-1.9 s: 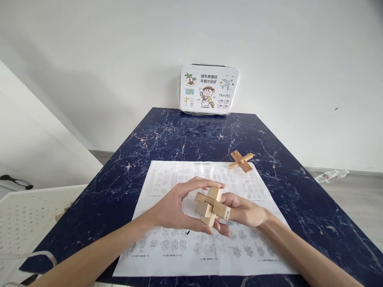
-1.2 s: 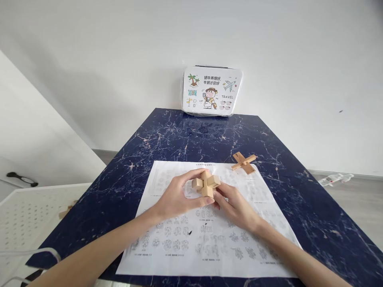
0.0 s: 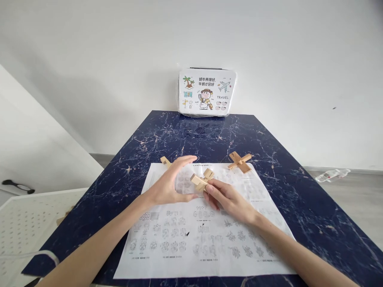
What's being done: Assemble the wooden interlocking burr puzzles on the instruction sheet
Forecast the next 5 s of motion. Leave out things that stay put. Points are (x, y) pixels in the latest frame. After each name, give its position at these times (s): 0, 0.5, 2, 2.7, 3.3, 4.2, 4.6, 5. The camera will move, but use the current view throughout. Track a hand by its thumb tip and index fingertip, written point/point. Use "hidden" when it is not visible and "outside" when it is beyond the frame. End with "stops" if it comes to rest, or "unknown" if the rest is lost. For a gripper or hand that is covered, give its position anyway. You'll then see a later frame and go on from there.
light wooden notched block: (166, 162) (166, 162) hidden (171, 176) hidden hidden hidden (148, 165)
light wooden notched block: (206, 177) (198, 186) (183, 173) (178, 174) (180, 181) (161, 166) (157, 165) (153, 163)
light wooden notched block: (199, 183) (195, 189) (205, 177) (204, 181) (193, 180) hidden hidden (158, 161)
flat brown slotted wooden plank: (240, 162) (240, 162) (240, 162) (240, 162) (240, 162) (240, 162) (238, 159) (224, 160)
flat brown notched wooden plank: (240, 162) (240, 162) (240, 162) (240, 162) (240, 162) (240, 162) (237, 158) (223, 161)
flat brown slotted wooden plank: (240, 162) (240, 162) (240, 162) (240, 162) (240, 162) (240, 162) (241, 158) (224, 161)
left hand: (198, 197)/(199, 159) (203, 203)/(203, 179) (192, 183)/(187, 167) (178, 186)/(176, 169) (196, 198)/(201, 171) (164, 165)/(167, 160) (176, 167)/(179, 165) (183, 176)/(186, 176)
right hand: (207, 185)/(208, 200) (203, 190)/(204, 201) (211, 183)/(212, 177) (206, 186)/(212, 183) (203, 195)/(192, 189) (217, 178)/(216, 174) (229, 166)/(233, 153) (226, 166)/(224, 168)

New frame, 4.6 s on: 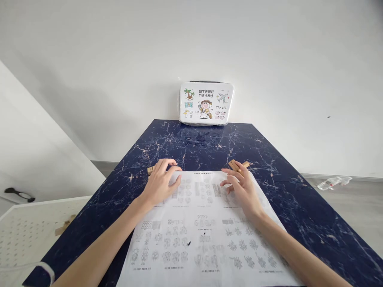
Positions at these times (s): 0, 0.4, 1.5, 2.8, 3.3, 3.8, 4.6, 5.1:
flat brown slotted wooden plank: (239, 167) (225, 168) (200, 190) (200, 196) (200, 198) (200, 196) stops
flat brown notched wooden plank: (238, 167) (224, 170) (201, 191) (200, 195) (199, 196) (200, 195) (199, 201) (200, 199)
flat brown slotted wooden plank: (241, 167) (225, 169) (200, 193) (200, 196) (200, 199) (200, 197) stops
left hand: (179, 175)/(181, 173) (186, 184)/(188, 184) (206, 215)/(201, 178) (202, 216)/(204, 178) (204, 222)/(203, 181) (204, 221)/(204, 179) (203, 222)/(206, 183) (205, 219)/(205, 184)
right hand: (229, 175)/(234, 162) (227, 174)/(225, 176) (208, 196)/(206, 187) (210, 200)/(209, 194) (210, 202)/(209, 194) (209, 202)/(207, 195) (209, 200)/(206, 200) (210, 198)/(206, 200)

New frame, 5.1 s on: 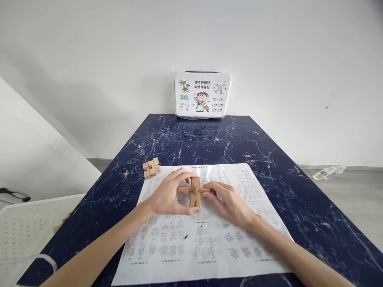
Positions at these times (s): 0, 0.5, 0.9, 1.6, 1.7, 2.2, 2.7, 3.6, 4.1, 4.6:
flat brown slotted wooden plank: (195, 189) (194, 188) (194, 187) (194, 180) (194, 180) (200, 190) (211, 180) (207, 187) stops
flat brown notched wooden plank: (195, 194) (194, 193) (194, 193) (194, 191) (194, 190) (198, 202) (185, 177) (198, 196) (198, 192) (193, 189)
flat brown slotted wooden plank: (194, 190) (195, 189) (194, 190) (194, 184) (194, 183) (195, 192) (185, 170) (198, 184) (204, 176) (200, 181)
left hand: (200, 213)/(201, 179) (199, 211)/(199, 179) (198, 213)/(199, 179) (200, 206)/(197, 182) (200, 204)/(197, 183) (204, 216)/(207, 187) (190, 185)/(189, 165) (205, 217)/(202, 178) (204, 206)/(193, 167) (201, 186)/(204, 189)
right hand: (206, 192)/(202, 195) (206, 192)/(202, 195) (206, 192)/(202, 194) (203, 193)/(203, 185) (201, 197)/(204, 175) (202, 201)/(196, 179) (206, 189)/(211, 162) (209, 188)/(208, 191) (214, 181)/(213, 183) (209, 189)/(210, 194)

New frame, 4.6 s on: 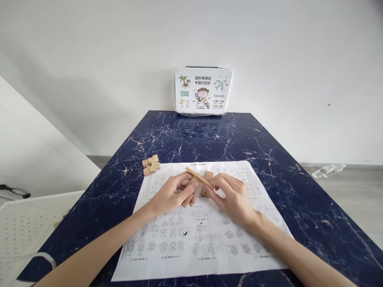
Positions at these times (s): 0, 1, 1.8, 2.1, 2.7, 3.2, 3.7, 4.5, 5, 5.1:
flat brown slotted wooden plank: (207, 184) (207, 184) (188, 187) (177, 182) (160, 174) stops
flat brown notched wooden plank: (193, 186) (185, 184) hidden hidden (148, 178) stops
flat brown slotted wooden plank: (200, 178) (218, 187) (194, 185) (182, 184) (169, 175) stops
left hand: (201, 183)/(204, 186) (187, 178)/(186, 177) (200, 197)/(202, 177) (184, 187)/(194, 173) (193, 195)/(204, 196) (194, 200)/(202, 204) stops
right hand: (209, 187)/(210, 192) (218, 174)/(219, 179) (210, 186)/(202, 182) (209, 186)/(203, 184) (209, 188)/(202, 188) (209, 190)/(203, 197) stops

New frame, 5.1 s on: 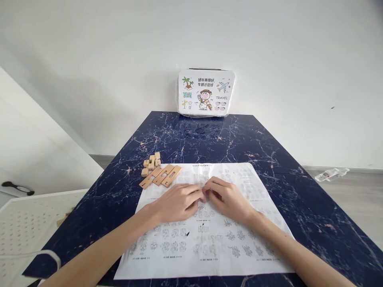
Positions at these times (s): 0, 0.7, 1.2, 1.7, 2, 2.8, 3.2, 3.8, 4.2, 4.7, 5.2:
light wooden notched block: (145, 167) (145, 167) hidden hidden hidden (191, 191) (189, 192) (180, 195) (180, 195) (182, 193) (186, 174)
light wooden notched block: (151, 163) (151, 163) (153, 159) (155, 157) (154, 156) (203, 190) (202, 193) (200, 197) (199, 199) (206, 189) (217, 167)
light wooden notched block: (157, 159) (157, 159) (162, 158) (158, 155) (158, 154) (198, 186) (196, 189) (190, 195) (190, 195) (201, 187) (214, 181)
left hand: (196, 200)/(205, 204) (193, 189)/(198, 195) (169, 160)/(164, 154) (161, 160)/(155, 152) (159, 160)/(155, 149) (199, 198)/(209, 179) (201, 201)/(208, 176) (182, 171)/(187, 175) (185, 184)/(187, 181) (186, 193)/(171, 192) (184, 180)/(175, 186)
right hand: (211, 191)/(205, 198) (211, 191)/(203, 196) (211, 189)/(202, 194) (210, 188)/(202, 194) (210, 189)/(202, 193) (211, 182)/(207, 182) (210, 193)/(203, 187) (201, 198)/(195, 187) (201, 199)/(190, 187) (211, 187)/(202, 181) (217, 170)/(214, 172)

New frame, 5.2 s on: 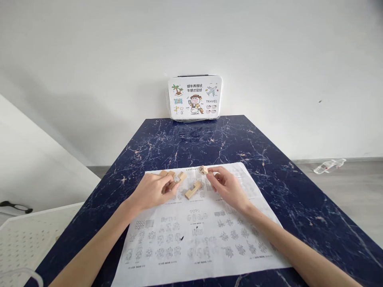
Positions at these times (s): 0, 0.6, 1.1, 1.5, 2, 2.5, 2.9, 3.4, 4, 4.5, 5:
light wooden notched block: (178, 180) (188, 173) (186, 183) (187, 181) (191, 185) (192, 186) (191, 187) (189, 187) (186, 172) (190, 181) (189, 186)
light wooden notched block: (204, 171) (198, 171) (196, 185) (199, 185) (196, 184) (195, 185) (195, 185) (194, 183) (181, 175) stops
light wooden notched block: (193, 190) (193, 190) (193, 190) (193, 190) (193, 190) (193, 190) (193, 190) (193, 190) (189, 194) (193, 177) (195, 179)
left hand: (177, 186)/(169, 192) (180, 176)/(186, 174) (193, 187)/(194, 180) (196, 192)/(195, 183) (198, 191)/(196, 187) (200, 191)/(198, 189) (197, 190)/(195, 195) (195, 185)/(197, 189) (179, 170)/(185, 179) (185, 175)/(184, 189) (186, 177)/(184, 188)
right hand: (207, 174)/(206, 175) (202, 181)/(198, 176) (196, 191)/(200, 186) (197, 191)/(206, 188) (202, 188)/(207, 192) (204, 191)/(206, 193) (203, 190)/(205, 194) (200, 190)/(202, 193) (195, 198)/(192, 187) (204, 178)/(202, 180) (205, 177)/(201, 188)

